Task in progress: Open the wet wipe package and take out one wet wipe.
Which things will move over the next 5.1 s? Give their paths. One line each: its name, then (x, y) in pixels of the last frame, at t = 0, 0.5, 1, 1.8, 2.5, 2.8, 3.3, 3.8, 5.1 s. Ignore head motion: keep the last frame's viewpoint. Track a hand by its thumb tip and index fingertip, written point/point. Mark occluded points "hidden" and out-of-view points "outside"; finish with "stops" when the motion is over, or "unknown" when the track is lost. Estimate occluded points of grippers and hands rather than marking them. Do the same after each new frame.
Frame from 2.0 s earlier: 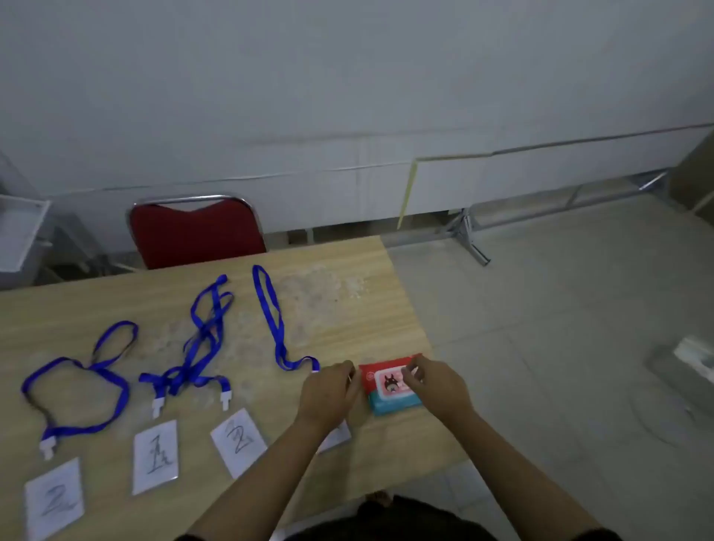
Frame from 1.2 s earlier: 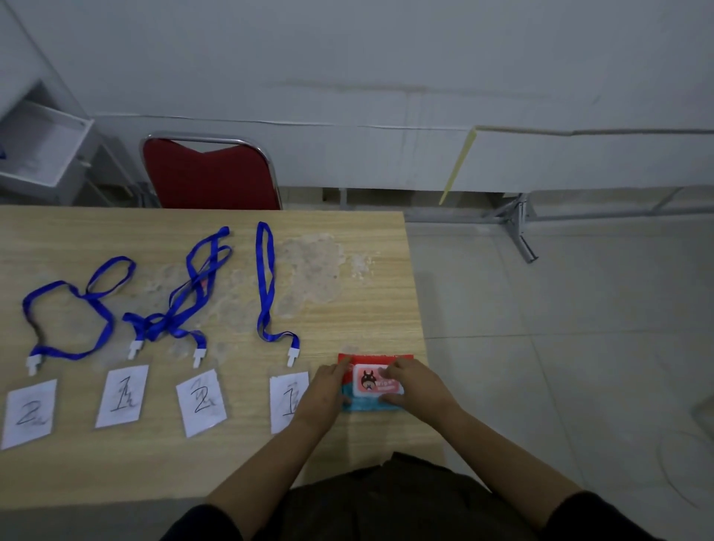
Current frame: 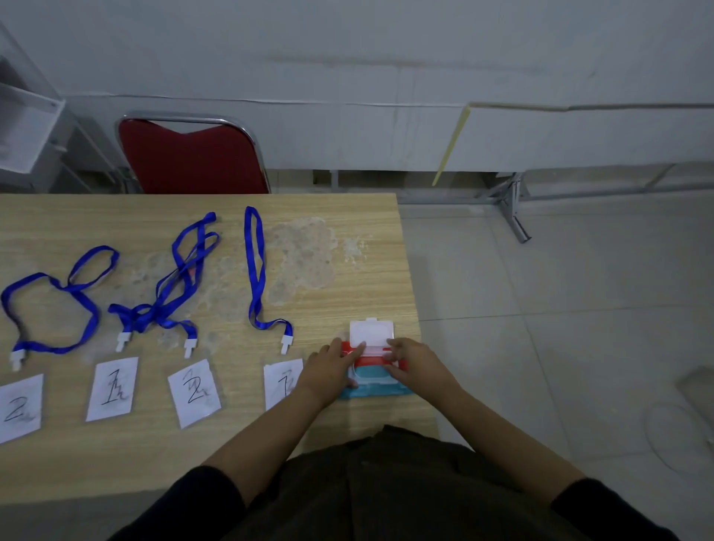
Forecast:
left hand: (358, 379)/(363, 336) (361, 370)/(361, 338) (360, 358)/(355, 366) (351, 358)/(347, 361) (351, 358)/(345, 360) (352, 358)/(346, 362) (352, 357)/(347, 360) stops
right hand: (386, 364)/(383, 354) (377, 360)/(381, 357) (376, 368)/(369, 378) (367, 360)/(368, 366) (368, 362)/(370, 368) (369, 363)/(371, 366) (372, 367)/(373, 367) (376, 361)/(377, 358) (366, 365)/(367, 369)

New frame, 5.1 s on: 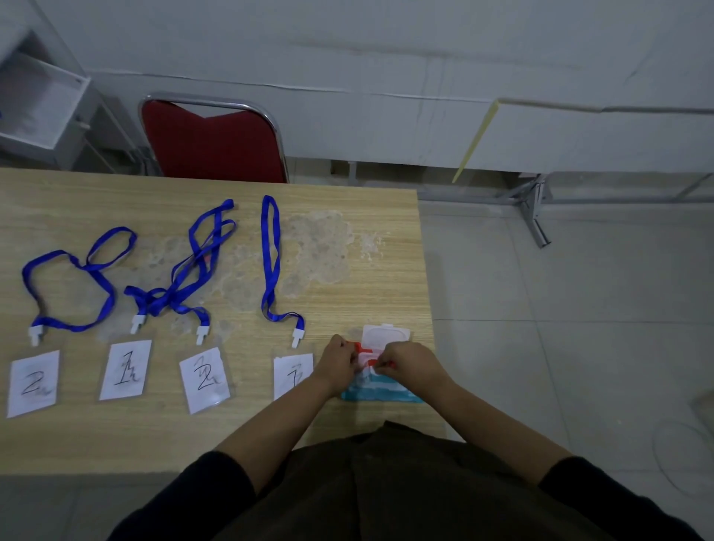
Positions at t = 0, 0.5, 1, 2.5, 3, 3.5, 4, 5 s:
left hand: (361, 355)/(357, 352) (360, 354)/(356, 354) (357, 354)/(357, 357) (361, 357)/(359, 352) (360, 357)/(360, 351) (359, 357)/(359, 351) (360, 355)/(359, 349) (372, 358)/(373, 355)

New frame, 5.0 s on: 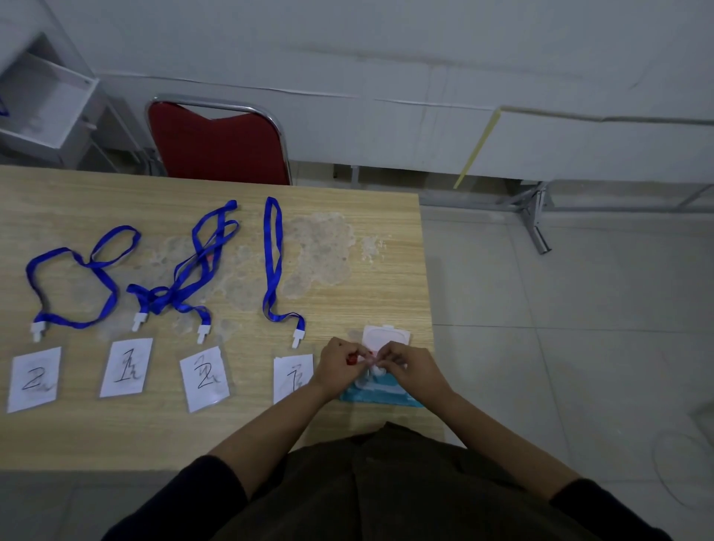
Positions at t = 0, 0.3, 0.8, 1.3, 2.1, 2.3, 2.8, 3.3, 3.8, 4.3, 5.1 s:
white wet wipe: (373, 361) (375, 362) (380, 358) (389, 358) (393, 357) (414, 338) (400, 366) (390, 374) (392, 366) (408, 379) (419, 367)
left hand: (371, 361)/(372, 358) (364, 369)/(364, 361) (364, 371)/(379, 354) (371, 386)/(384, 367) (369, 378)/(384, 363) (377, 384)/(385, 364) (369, 365)/(361, 353) (369, 361)/(363, 370) (369, 360)/(366, 369) (368, 348)/(372, 369) (378, 386)/(389, 364)
right hand: (382, 364)/(378, 364) (392, 362)/(384, 363) (395, 352)/(393, 353) (402, 348)/(399, 352) (399, 347)/(398, 352) (428, 324)/(419, 330) (387, 374)/(381, 368) (380, 394)/(376, 369) (379, 367)/(379, 362) (400, 351)/(396, 355) (415, 336)/(400, 338)

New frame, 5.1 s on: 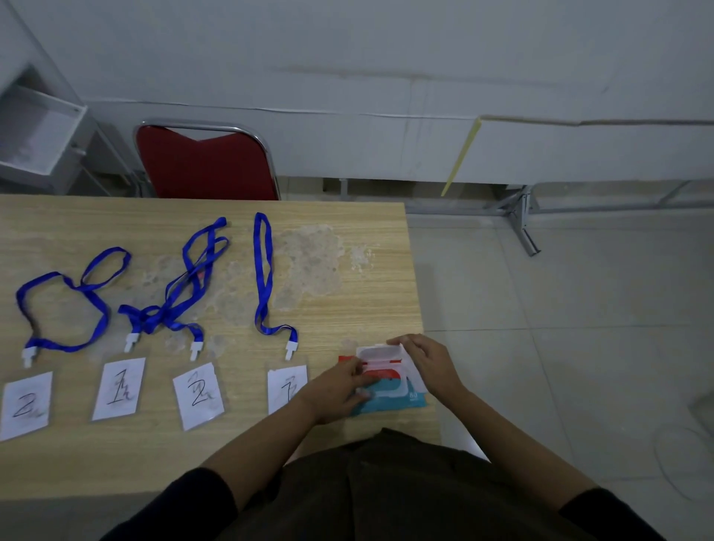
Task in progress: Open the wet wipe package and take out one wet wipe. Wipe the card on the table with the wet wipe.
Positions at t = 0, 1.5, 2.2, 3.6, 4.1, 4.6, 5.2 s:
white wet wipe: (412, 371) (363, 363) (306, 350) (282, 384) (327, 373) (307, 395) (312, 391)
left hand: (373, 392)/(382, 370) (351, 358)/(354, 359) (284, 345)/(293, 354) (265, 365)/(274, 374) (267, 418)/(282, 391) (260, 421)/(280, 384) (259, 422)/(281, 383)
right hand: (406, 341)/(391, 344) (359, 354)/(371, 328) (317, 340)/(311, 342) (293, 373)/(299, 371) (316, 375)/(321, 374) (305, 409)/(301, 385) (308, 406)/(307, 385)

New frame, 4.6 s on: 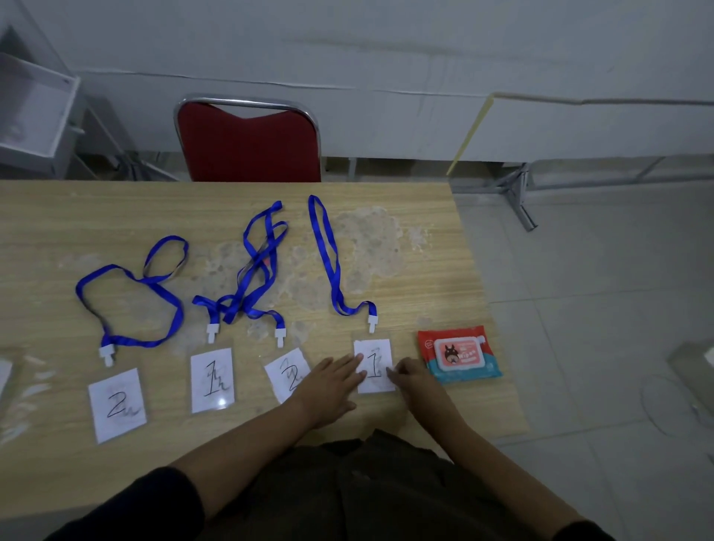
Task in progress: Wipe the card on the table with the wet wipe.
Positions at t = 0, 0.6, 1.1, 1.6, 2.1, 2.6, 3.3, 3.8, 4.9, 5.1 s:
white wet wipe: (394, 373) (396, 369) (398, 369) (386, 362) (378, 365) (381, 345) (371, 361) (373, 361) (384, 374) (379, 385)
left hand: (356, 400)/(367, 364) (354, 402)/(368, 363) (353, 400)/(369, 361) (352, 401)/(365, 360) (348, 401)/(364, 364) (349, 402)/(363, 364) (343, 398)/(357, 355) (342, 391)/(357, 353) (358, 379)/(360, 349) (362, 386)/(359, 352)
right hand: (394, 386)/(385, 364) (396, 382)/(389, 363) (396, 381)/(390, 360) (382, 361)/(385, 361) (373, 363)/(377, 364) (380, 344)/(380, 344) (371, 361)/(372, 362) (370, 360)/(374, 359) (381, 375)/(385, 373) (373, 385)/(376, 382)

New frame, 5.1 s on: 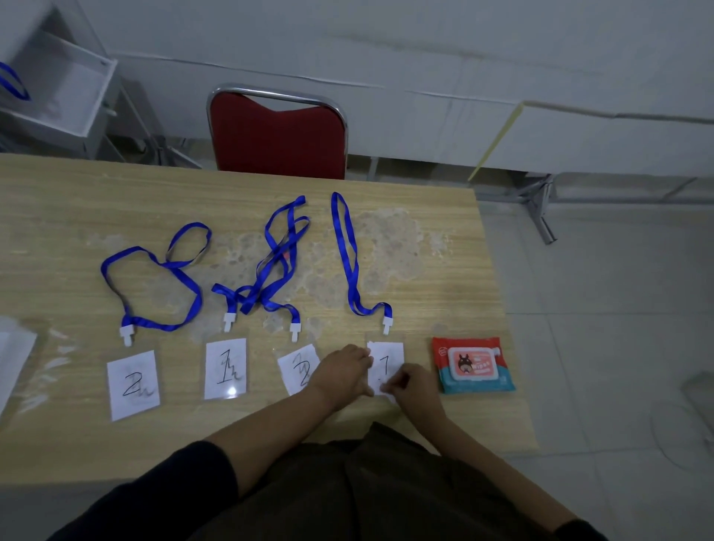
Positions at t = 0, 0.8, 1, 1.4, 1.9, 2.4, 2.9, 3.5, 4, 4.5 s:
white wet wipe: (389, 388) (396, 354) (386, 361) (381, 361) (378, 361) (384, 365) (380, 377) (397, 384) (395, 355) (390, 349)
left hand: (373, 387)/(371, 353) (371, 392)/(370, 342) (372, 392)/(366, 338) (371, 394)/(365, 330) stops
right hand: (384, 387)/(387, 384) (392, 355)/(394, 354) (386, 358)/(386, 359) (383, 356)/(378, 360) (375, 358)/(376, 359) (383, 362)/(384, 360) (377, 374)/(379, 373) (393, 383)/(394, 382) (394, 354)/(391, 357) (392, 349)/(389, 350)

